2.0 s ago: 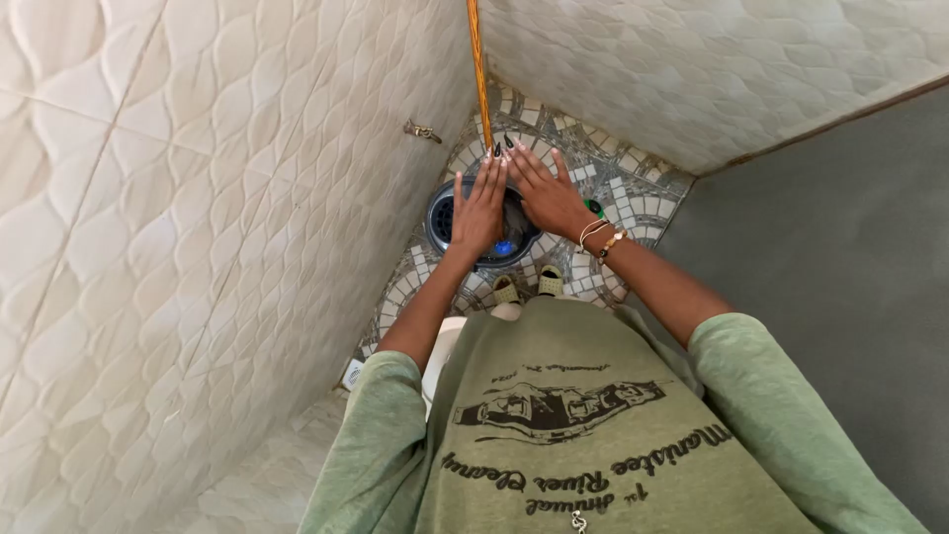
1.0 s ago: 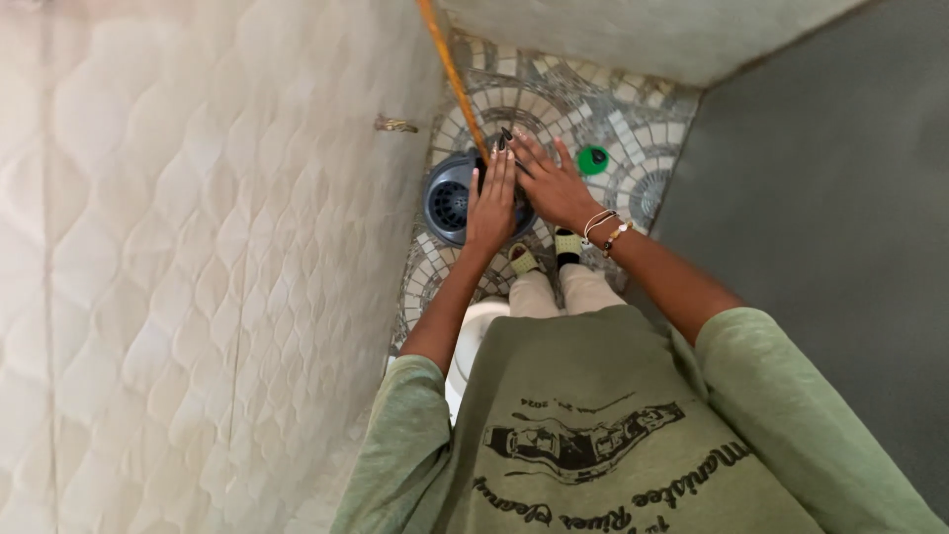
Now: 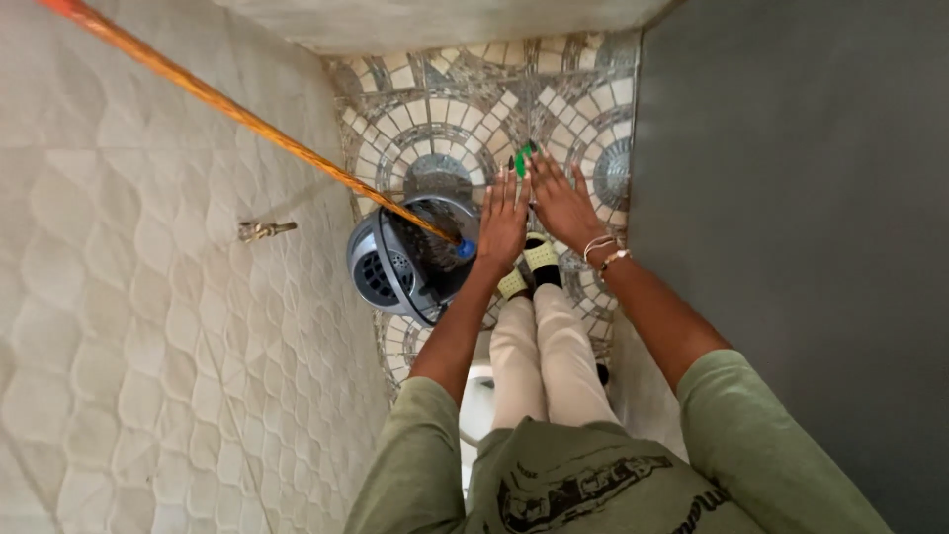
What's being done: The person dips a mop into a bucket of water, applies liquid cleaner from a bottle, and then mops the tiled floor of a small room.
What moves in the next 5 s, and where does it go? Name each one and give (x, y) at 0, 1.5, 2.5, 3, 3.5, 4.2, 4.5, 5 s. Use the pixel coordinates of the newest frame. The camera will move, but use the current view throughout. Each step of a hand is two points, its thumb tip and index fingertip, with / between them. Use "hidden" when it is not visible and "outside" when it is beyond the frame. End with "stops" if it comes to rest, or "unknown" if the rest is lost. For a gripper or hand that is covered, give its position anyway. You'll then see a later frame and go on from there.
green cleaner bottle: (522, 162) (516, 196) (521, 190) (490, 241) (541, 260) (568, 329) (533, 379) (537, 423)
black pump head with white tube: hidden (518, 210) (528, 156) (510, 197) (574, 249) (692, 351) (610, 399) (709, 392)
left hand: (515, 214)/(526, 173) (519, 216)/(510, 191) (542, 207)/(505, 159) (527, 230)/(439, 166) (573, 267)/(489, 212) (590, 331)/(515, 282) (562, 373)/(488, 340) (566, 410)/(508, 392)
right hand: (536, 202)/(529, 162) (516, 218)/(518, 199) (518, 190)/(530, 157) (488, 258)/(500, 217) (551, 341)/(598, 257) (659, 416)/(641, 373) (625, 442)/(618, 414) (727, 433)/(727, 380)

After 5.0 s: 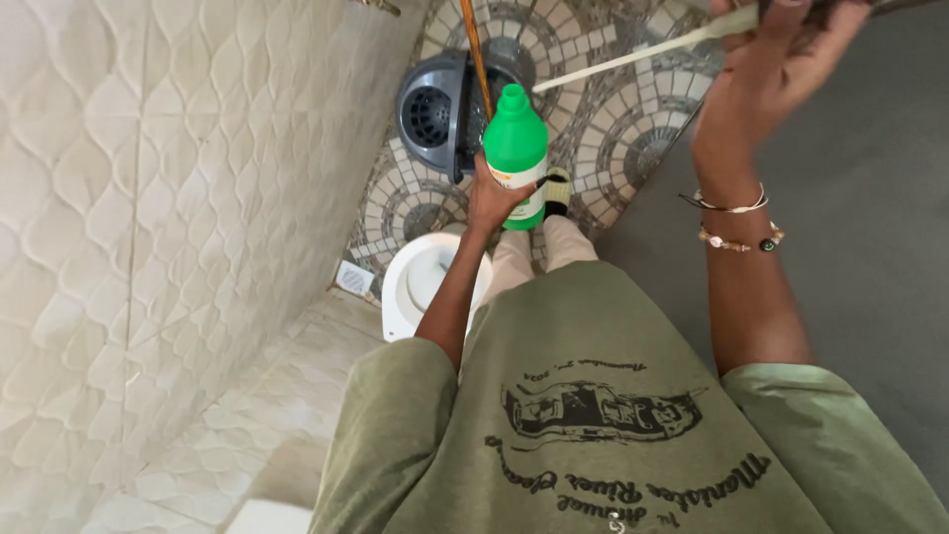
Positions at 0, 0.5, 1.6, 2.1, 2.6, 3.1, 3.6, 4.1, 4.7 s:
green cleaner bottle: (516, 159) (531, 202) (541, 203) (531, 198) (525, 203) (506, 200) stops
black pump head with white tube: (771, 12) (719, 105) (680, 129) (678, 132) (683, 138) (695, 139) stops
left hand: (535, 186)/(491, 148) (539, 212)/(519, 192) (557, 203)/(528, 190) (544, 198)/(506, 190) (539, 204)/(504, 192) (520, 209)/(484, 190) (515, 211)/(482, 191) (514, 204)/(479, 183) (513, 199)/(505, 191)
right hand: (789, 6)/outside (703, 107)/(724, 79) (659, 124)/(670, 114) (659, 128)/(670, 115) (663, 132)/(675, 119) (675, 132)/(688, 124) (677, 134)/(684, 125) (675, 136)/(688, 125) (678, 136)/(693, 122)

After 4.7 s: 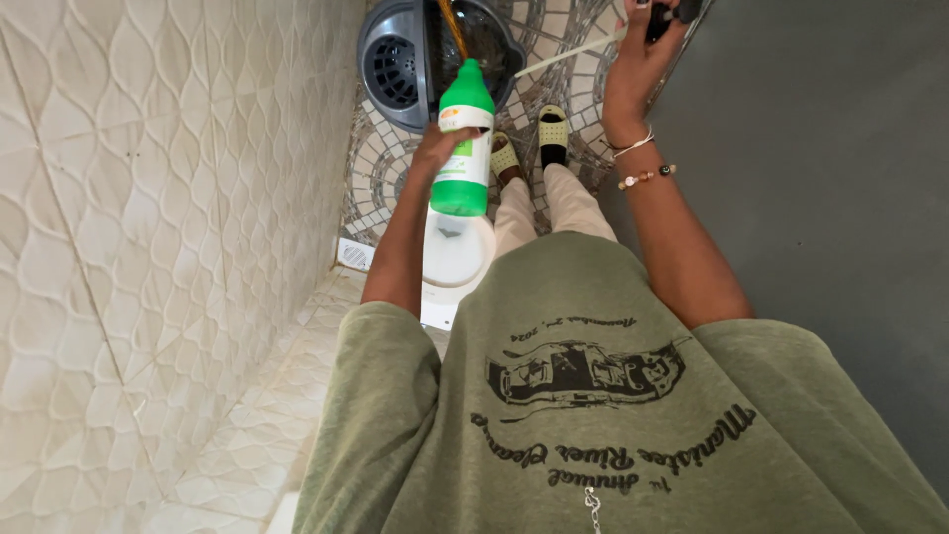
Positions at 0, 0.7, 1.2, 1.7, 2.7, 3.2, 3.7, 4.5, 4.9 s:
black pump head with white tube: (664, 16) (672, 13) (671, 20) (669, 22) (670, 12) outside outside (697, 3) outside
left hand: (475, 138)/(467, 130) (481, 139)/(461, 136) (484, 133)/(450, 128) (483, 135)/(446, 132) (491, 146)/(474, 136) (490, 153)/(457, 135) (486, 131)/(456, 129) (487, 130)/(459, 130) (484, 145)/(462, 127)
right hand: (644, 18)/outside (654, 9)/outside (659, 3)/outside (657, 4)/outside outside outside outside outside outside

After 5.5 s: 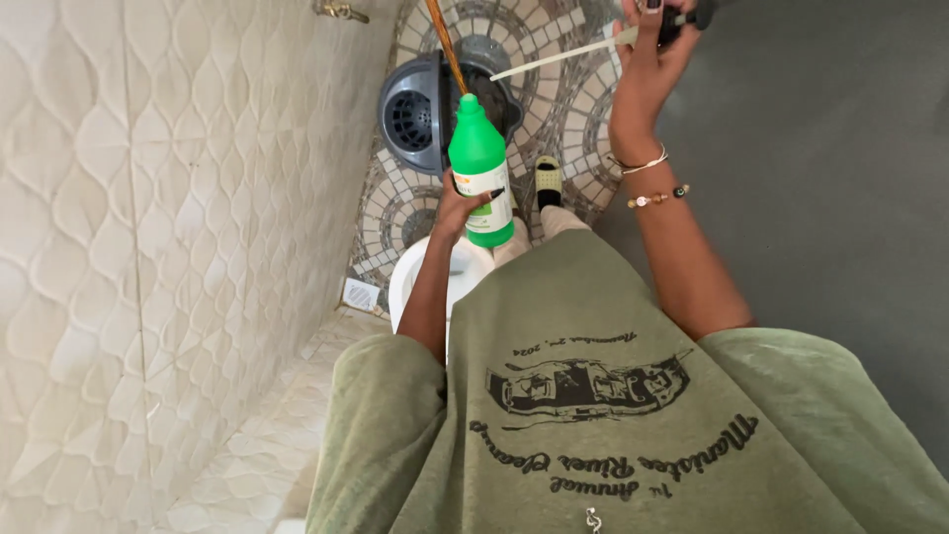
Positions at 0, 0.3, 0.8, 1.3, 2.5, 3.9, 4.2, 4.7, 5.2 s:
green cleaner bottle: (480, 172) (483, 149) (478, 125) (474, 120) (483, 114) (489, 99) (498, 99) (514, 107) (508, 104)
black pump head with white tube: (678, 21) outside outside outside (539, 23) (500, 38) (506, 34) (527, 38) (522, 36)
left hand: (487, 196)/(459, 166) (494, 179)/(460, 137) (497, 161)/(456, 114) (494, 154)/(443, 107) (498, 150)/(449, 96) (511, 137)/(453, 81) (517, 138)/(464, 79) (536, 143)/(485, 81) (528, 145)/(474, 87)
right hand: (655, 22)/(665, 6) outside outside outside (512, 49)/(503, 29) (501, 70)/(483, 22) (500, 71)/outside (503, 64)/(492, 28) (498, 73)/(519, 26)

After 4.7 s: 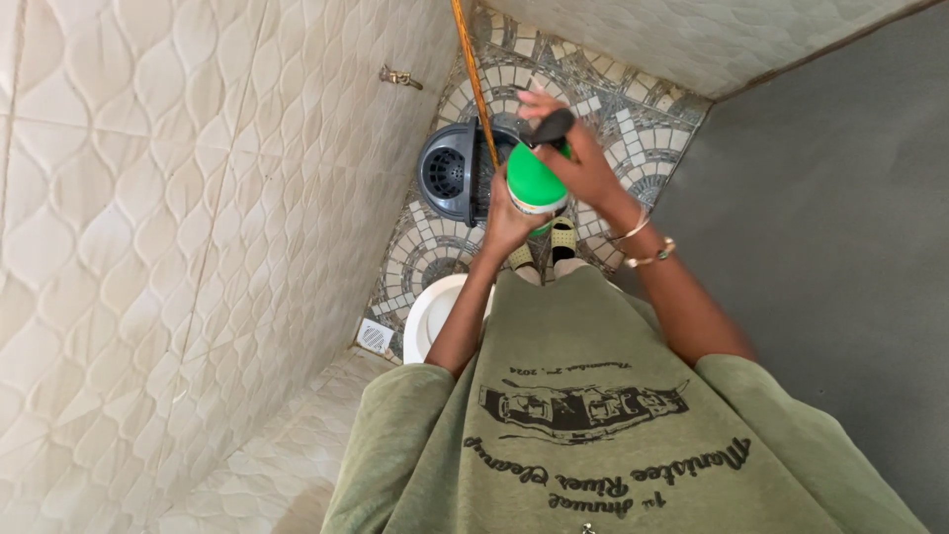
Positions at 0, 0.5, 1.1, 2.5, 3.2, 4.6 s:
green cleaner bottle: (535, 181) (533, 179) (535, 186) (530, 188) (538, 190) (570, 166)
black pump head with white tube: (552, 131) (547, 127) (550, 133) (557, 150) (558, 156) (584, 126)
left hand: (551, 213)/(512, 158) (544, 214)/(503, 162) (539, 217)/(503, 162) (538, 211)/(496, 164) (541, 212)/(506, 165) (562, 199)/(532, 149)
right hand: (531, 148)/(525, 120) (525, 153)/(546, 120) (532, 170)/(521, 140) (530, 172)/(549, 144) (549, 188)/(548, 132) (568, 156)/(591, 129)

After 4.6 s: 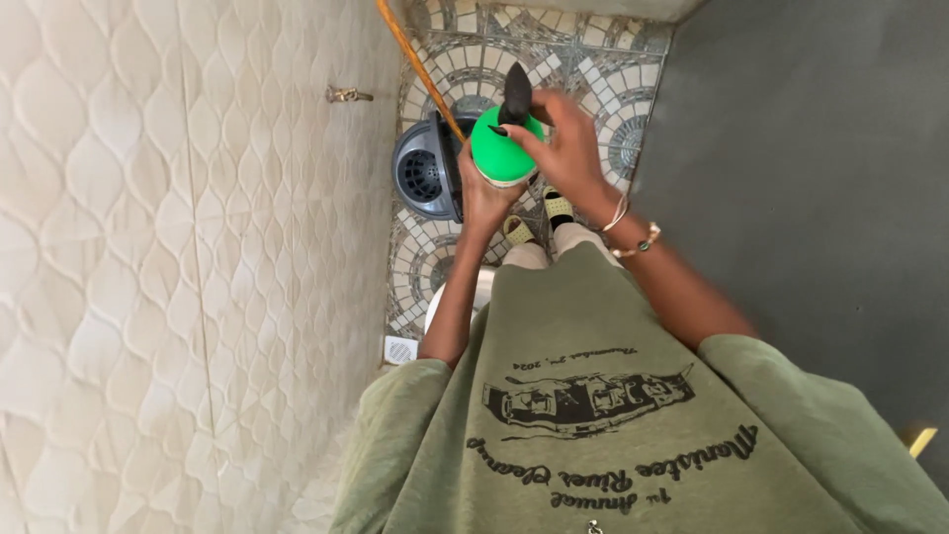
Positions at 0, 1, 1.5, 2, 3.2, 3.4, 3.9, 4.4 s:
green cleaner bottle: (504, 148) outside outside (610, 27) (578, 112) (597, 111) stops
black pump head with white tube: (515, 96) outside outside (625, 6) (585, 106) (616, 110) stops
left hand: (525, 171)/(480, 132) (621, 80)/(581, 25) (614, 54)/outside (586, 138)/(577, 98) (566, 184)/(566, 151) (565, 178)/(573, 145) (573, 129)/(590, 100) (521, 82)/(538, 44)
right hand: (510, 132)/(523, 97) (625, 32)/outside (617, 6)/outside (588, 105)/(602, 89) (568, 163)/(583, 151) (572, 164)/(596, 152) (579, 131)/(604, 110) (548, 90)/(566, 54)

